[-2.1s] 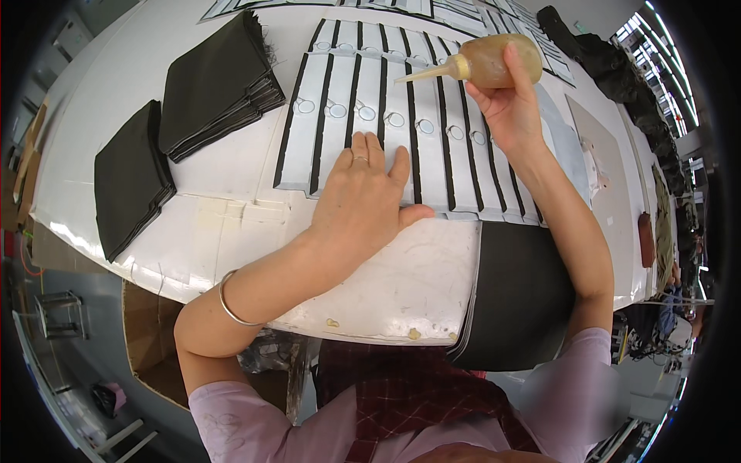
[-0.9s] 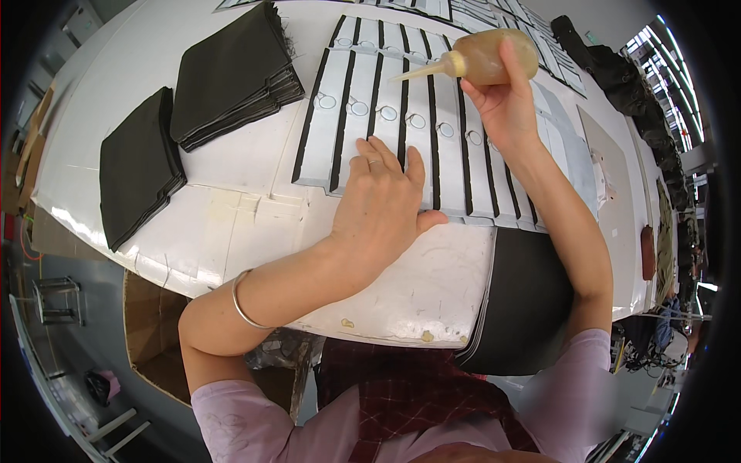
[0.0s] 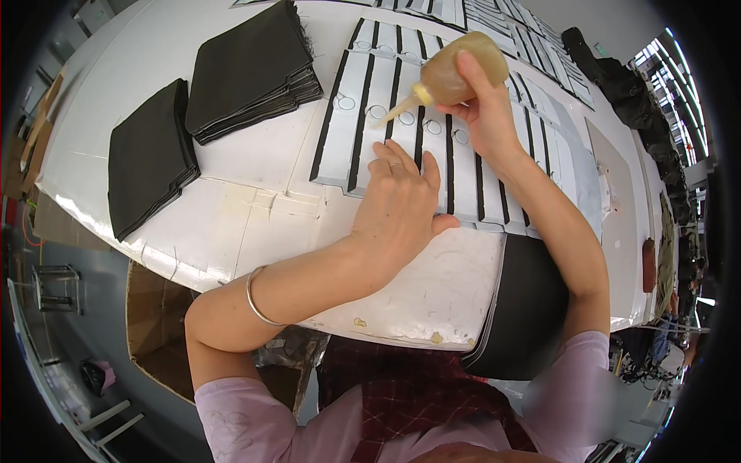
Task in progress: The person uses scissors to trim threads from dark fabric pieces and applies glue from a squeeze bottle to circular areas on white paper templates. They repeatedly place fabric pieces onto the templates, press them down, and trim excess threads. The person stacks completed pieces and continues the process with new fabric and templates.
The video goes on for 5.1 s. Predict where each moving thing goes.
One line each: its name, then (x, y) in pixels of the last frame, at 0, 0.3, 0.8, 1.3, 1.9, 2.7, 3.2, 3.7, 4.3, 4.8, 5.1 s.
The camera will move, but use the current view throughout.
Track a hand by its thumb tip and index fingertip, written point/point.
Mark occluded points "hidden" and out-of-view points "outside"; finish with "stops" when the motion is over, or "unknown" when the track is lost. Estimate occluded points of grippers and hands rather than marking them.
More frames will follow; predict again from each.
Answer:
glue squeeze bottle: (461, 71) (472, 52) (430, 51) (415, 57) (678, 177) (629, 268) stops
fanned batch of white-lined panels: (457, 131) (457, 131) (457, 131) (457, 131) (457, 131) (463, 129) (461, 130) (467, 131) (396, 55) (149, 97) (129, 129)
left hand: (444, 219)/(419, 154) (445, 219)/(419, 154) (445, 219)/(420, 154) (445, 219)/(421, 154) (417, 168)/(389, 122) (271, 123)/(282, 131) (341, 121)/(343, 120) (362, 121)/(346, 101) (183, 57)/(189, 34) (59, 193)/(56, 181) (77, 226)/(72, 221)
right hand: (470, 54)/(452, 55) (487, 37)/(462, 37) (435, 36)/(426, 37) (420, 39)/(409, 41) (662, 176)/(668, 155) (590, 224)/(585, 218) (590, 217)/(581, 195) (606, 202)/(601, 178) (619, 113)/(607, 84) outside (194, 17)/(203, 16)

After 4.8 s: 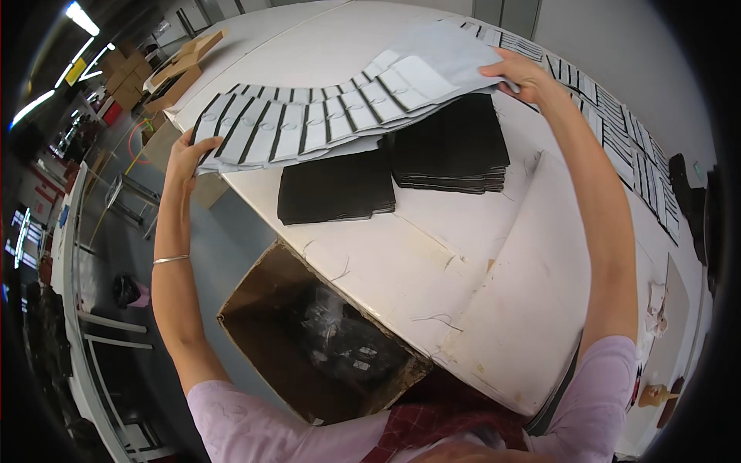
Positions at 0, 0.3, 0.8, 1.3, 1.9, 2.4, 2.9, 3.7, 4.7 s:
glue squeeze bottle: (653, 396) (653, 396) (653, 396) (653, 396) (653, 396) (653, 396) (653, 396) (661, 323) (667, 326)
fanned batch of white-lined panels: (342, 110) (304, 125) (327, 86) (381, 47) stops
stack of dark rounded fabric pieces: (576, 398) (576, 398) (576, 398) (576, 398) (576, 398) (576, 403) (548, 364) (561, 373) (561, 373)
grey cardboard sheet: (669, 341) (669, 341) (669, 341) (669, 341) (669, 341) (669, 341) (669, 341) (669, 341) (645, 349)
left hand: (221, 140)/(218, 127) (215, 175)/(209, 169) (277, 119)/(268, 123) (316, 69)/(289, 84) (300, 80)/(282, 74) (574, 342)/(591, 302) (584, 287)/(584, 271) stops
right hand: (481, 72)/(476, 55) (402, 61)/(404, 61) (389, 76)/(399, 71) (557, 116)/(550, 97) (643, 333)/(647, 311) (598, 414)/(613, 395) (644, 397)/(654, 393) (654, 320)/(661, 311) unknown

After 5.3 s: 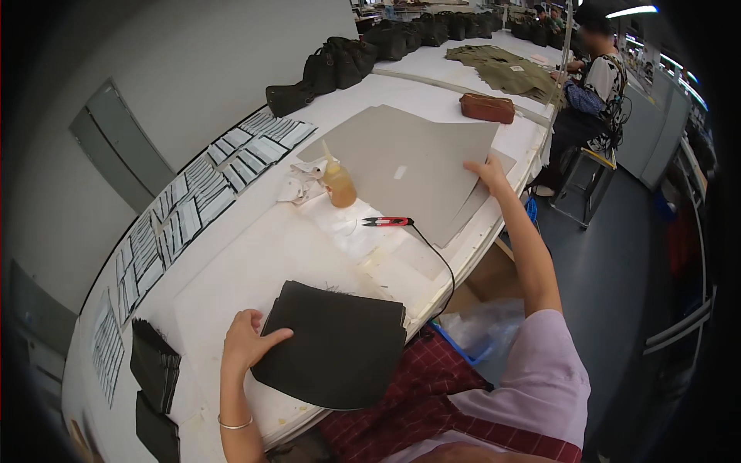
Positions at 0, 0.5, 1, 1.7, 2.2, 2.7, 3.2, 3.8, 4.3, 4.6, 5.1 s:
stack of dark rounded fabric pieces: (333, 345) (330, 340) (193, 444) (188, 445) (268, 383) (299, 383) stops
red thread snips: (389, 221) (389, 221) (389, 221) (389, 221) (389, 221) (385, 211) (329, 307) (318, 341) (310, 339) (318, 331) (343, 400)
grey cardboard sheet: (405, 169) (419, 63) (275, 161) (309, 314) (323, 312) stops
left hand: (286, 329)/(258, 319) (290, 332)/(271, 323) outside (149, 457)/(122, 445) (242, 334)/(234, 333) (252, 322)/(243, 313) (298, 339)/(297, 340) (307, 343)/(303, 344) (306, 342)/(304, 344) (280, 353)/(279, 357) outside
right hand: (475, 147)/(477, 146) (463, 37)/(466, 25) (287, 8)/(287, 2) (337, 225)/(333, 217) (372, 208)/(372, 194) (400, 205)/(400, 200) (346, 312)/(350, 302) (336, 344)/(348, 331) (323, 345)/(339, 334) (334, 349)/(336, 335) (350, 397)/(324, 359)

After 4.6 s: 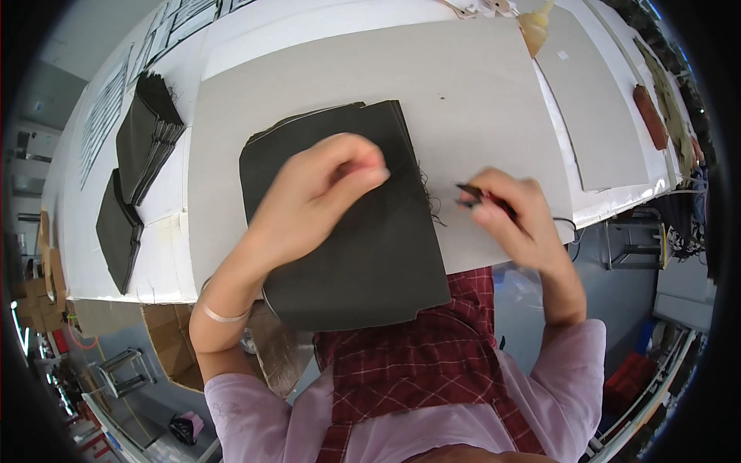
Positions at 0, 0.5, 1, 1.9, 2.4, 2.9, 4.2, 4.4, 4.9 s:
red thread snips: (482, 197) (430, 305) (485, 260) (556, 225) (361, 324) (344, 319) (347, 316) stops
dark fabric piece with white lining: hidden (342, 218) (334, 220) (366, 229) stops
left hand: (373, 182)/(363, 187) (201, 305)/(201, 309) (417, 188)/(383, 216) (256, 257)/(252, 261) (304, 243)/(299, 236) (301, 252)/(296, 240) (286, 252)/(283, 247) stops
right hand: (457, 224)/(461, 202) (414, 287)/(432, 228) (428, 267)/(447, 239) (508, 191)/(522, 214) (375, 303)/(387, 287) (364, 289)/(376, 282) (358, 292)/(374, 285) stops

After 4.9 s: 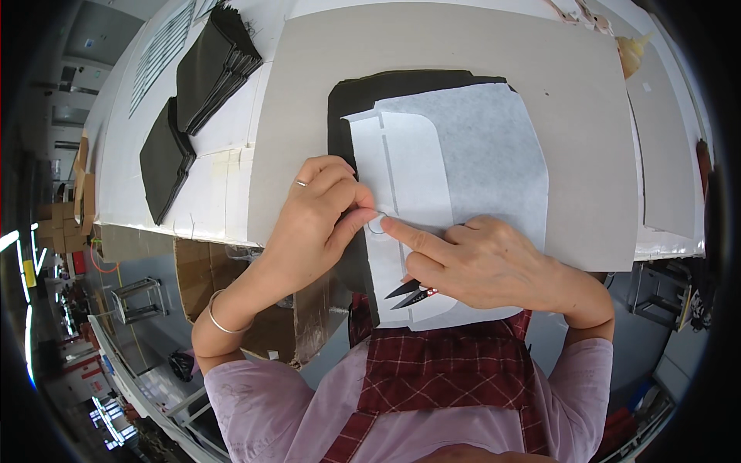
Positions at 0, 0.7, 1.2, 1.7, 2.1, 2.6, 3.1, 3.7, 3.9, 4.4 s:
red thread snips: (418, 292) (419, 292) (446, 287) (466, 237) (406, 171) (404, 170) (599, 118) (646, 175) (638, 155) (635, 131)
grey cardboard sheet: (453, 126) (453, 126) (453, 126) (453, 126) (453, 126) (453, 126) (453, 126) (451, 116) (447, 88) (455, 72)
dark fabric piece with white lining: (449, 203) (449, 203) (449, 203) (449, 203) (449, 203) (449, 203) (449, 203) (448, 176) (428, 128) (404, 86)
left hand: (362, 209)/(358, 204) (311, 215)/(304, 205) (348, 220)/(349, 206) (356, 203)/(355, 196) (360, 192)/(358, 185) (358, 188)/(356, 182) (296, 292)/(300, 298) (359, 189)/(328, 221) (343, 133)/(325, 164) (327, 106)/(339, 119)
right hand: (427, 268)/(445, 263) (432, 269)/(443, 259) (448, 274)/(457, 262) (453, 260)/(489, 233) (396, 188)/(452, 175) (390, 186)/(444, 175) (571, 119)/(594, 125) (623, 164)/(638, 186) (617, 141)/(633, 164) (615, 123)/(633, 142)

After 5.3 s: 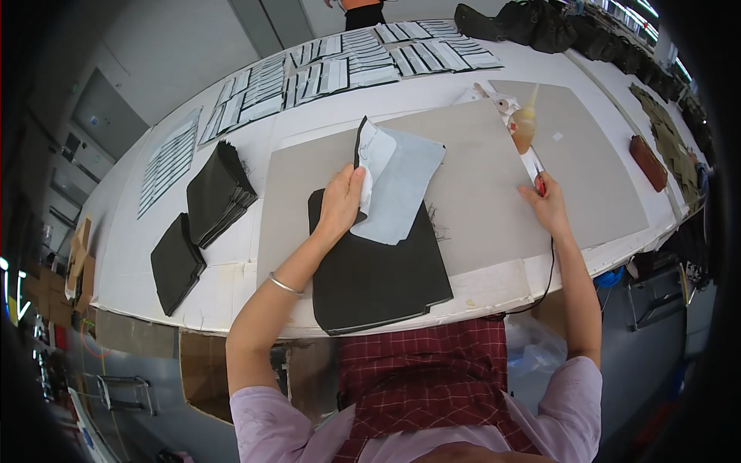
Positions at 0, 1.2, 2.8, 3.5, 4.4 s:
red thread snips: (541, 183) (547, 183) (540, 183) (536, 179) (471, 312)
dark fabric piece with white lining: (394, 182) (325, 207) (309, 174) (310, 166) (330, 175)
left hand: (362, 169)/(354, 186) (271, 210)/(273, 209) (272, 179)/(260, 185) (276, 169)/(267, 163) (432, 324)/(435, 299)
right hand: (521, 187)/(540, 193) (528, 185)/(545, 192) (523, 187)/(542, 192) (518, 179)/(537, 187) (451, 319)/(457, 307)

